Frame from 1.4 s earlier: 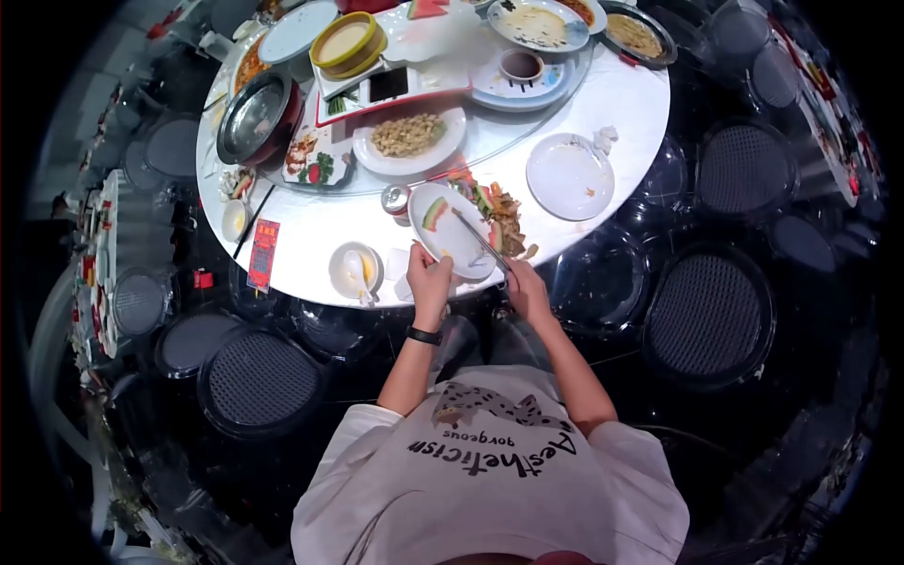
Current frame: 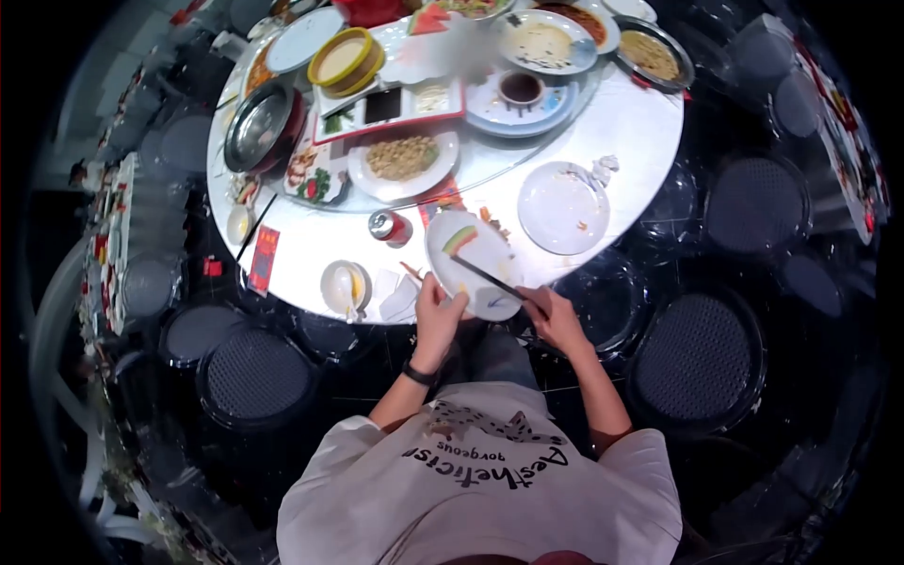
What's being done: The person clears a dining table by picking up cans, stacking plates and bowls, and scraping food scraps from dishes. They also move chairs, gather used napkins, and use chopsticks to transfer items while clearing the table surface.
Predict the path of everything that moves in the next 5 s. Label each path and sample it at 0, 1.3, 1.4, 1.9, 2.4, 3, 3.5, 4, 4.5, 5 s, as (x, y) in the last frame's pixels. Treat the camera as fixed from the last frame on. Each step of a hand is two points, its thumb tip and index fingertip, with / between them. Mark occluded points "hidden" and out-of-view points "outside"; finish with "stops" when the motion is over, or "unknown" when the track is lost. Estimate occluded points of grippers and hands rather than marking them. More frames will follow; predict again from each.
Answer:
white plate with watermelon rind: (475, 264) (559, 204) stops
black chopsticks: (494, 281) (543, 285) (525, 246) (286, 252) (262, 240) (270, 235) (231, 208) (224, 198) (264, 236) (365, 318)
black chopsticks: (256, 226) (256, 226) (256, 226) (250, 222) (271, 238) (276, 234) (237, 208) (235, 195) (277, 235) (380, 320)
white plate with bones and napkins: (246, 188) (246, 188) (246, 188) (246, 188) (246, 188) (219, 187) (211, 210) (236, 247) (267, 291) (284, 256)
left hand: (465, 293)/(450, 290) (284, 266)/(281, 256) (252, 271)/(249, 263) (246, 259)/(245, 258) (222, 223)/(223, 222) (209, 207)/(209, 206) (202, 234)/(202, 232) (215, 265)/(215, 260) (245, 277)/(244, 271) (250, 283)/(257, 261)
right hand: (529, 300)/(525, 285) (554, 298)/(552, 289) (503, 284)/(496, 276) (279, 256)/(280, 255) (256, 244)/(258, 245) (264, 244)/(265, 247) (229, 228)/(233, 224) (221, 211)/(231, 197) (278, 246)/(267, 237) (352, 296)/(356, 298)

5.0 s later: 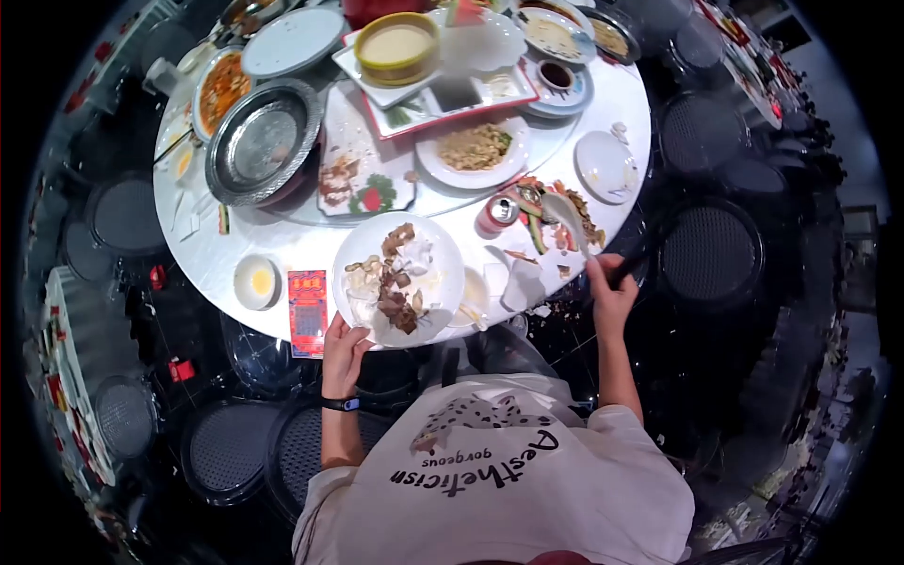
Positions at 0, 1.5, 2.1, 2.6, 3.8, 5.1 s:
black chopsticks: (621, 271) (697, 241) (633, 232) (475, 275) hidden hidden
black chopsticks: (621, 271) (701, 240) (638, 232) (480, 276) hidden hidden
white plate with bones and napkins: (398, 278) (613, 166) stops
small white bowl with yellow sauce: (256, 281) (256, 281) (256, 281) (256, 281) (527, 217) (474, 67)
white ceramic soup spoon: (568, 220) (673, 218) (596, 239) (474, 304) hidden hidden
left hand: (367, 329)/(359, 298) (623, 186)/(609, 173) (515, 299)/(505, 297) (353, 353)/(351, 351) (509, 219)/(492, 195) (464, 90)/(480, 62)
right hand: (589, 261)/(593, 262) (682, 241)/(682, 243) (622, 250)/(622, 250) (488, 299)/(486, 297) (567, 306)/(561, 308) (629, 302)/(623, 303)

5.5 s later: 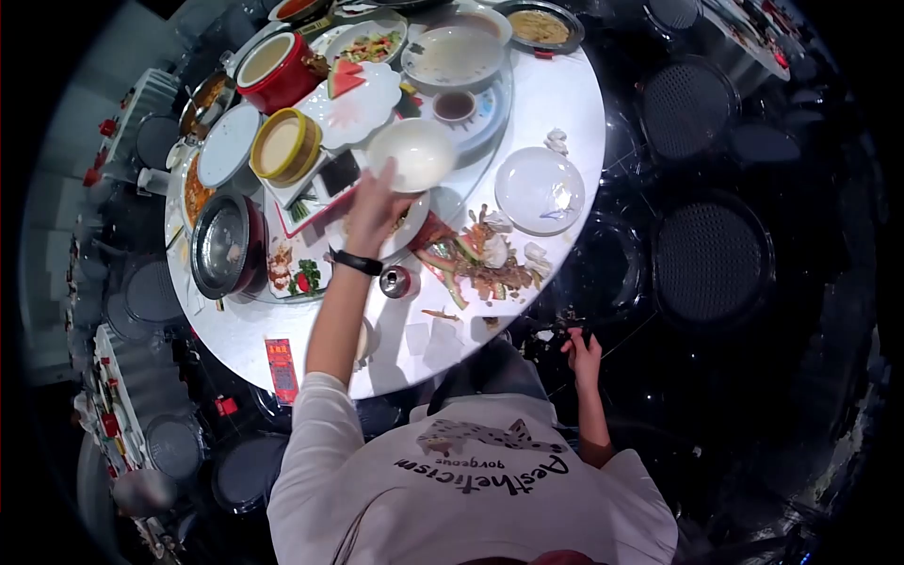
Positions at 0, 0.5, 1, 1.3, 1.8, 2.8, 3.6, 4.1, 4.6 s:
black chopsticks: hidden (567, 252) (337, 317) (327, 322) (328, 323) (316, 324) (325, 331) (366, 343) (499, 303)
black chopsticks: hidden (567, 252) (337, 317) (327, 322) (328, 323) (316, 324) (325, 331) (366, 343) (499, 303)
small white bowl with yellow sauce: (411, 154) (343, 339) (310, 366) (332, 356) hidden hidden hidden hidden hidden
small white bowl with spoon: (363, 340) (355, 338) (347, 336) (333, 344) stops
white cup with orange drink: (184, 253) (184, 253) (184, 253) (184, 253) (184, 253) (184, 254) (164, 275) (261, 266) (303, 160)
left hand: (394, 162)/(390, 155) (330, 353)/(332, 341) (296, 375)/(301, 370) (309, 351)/(328, 351) (248, 354)/(260, 352) (181, 270)/(186, 275) (162, 291)/(163, 297) (252, 276)/(252, 280) (281, 181)/(283, 187)
right hand: (578, 332)/(572, 333) (553, 289)/(548, 294) (352, 333)/(360, 326) (335, 339)/(339, 335) (339, 340)/(343, 322) (316, 332)/(317, 323) (325, 347)/(326, 341) (361, 370)/(359, 366) (485, 333)/(483, 333)

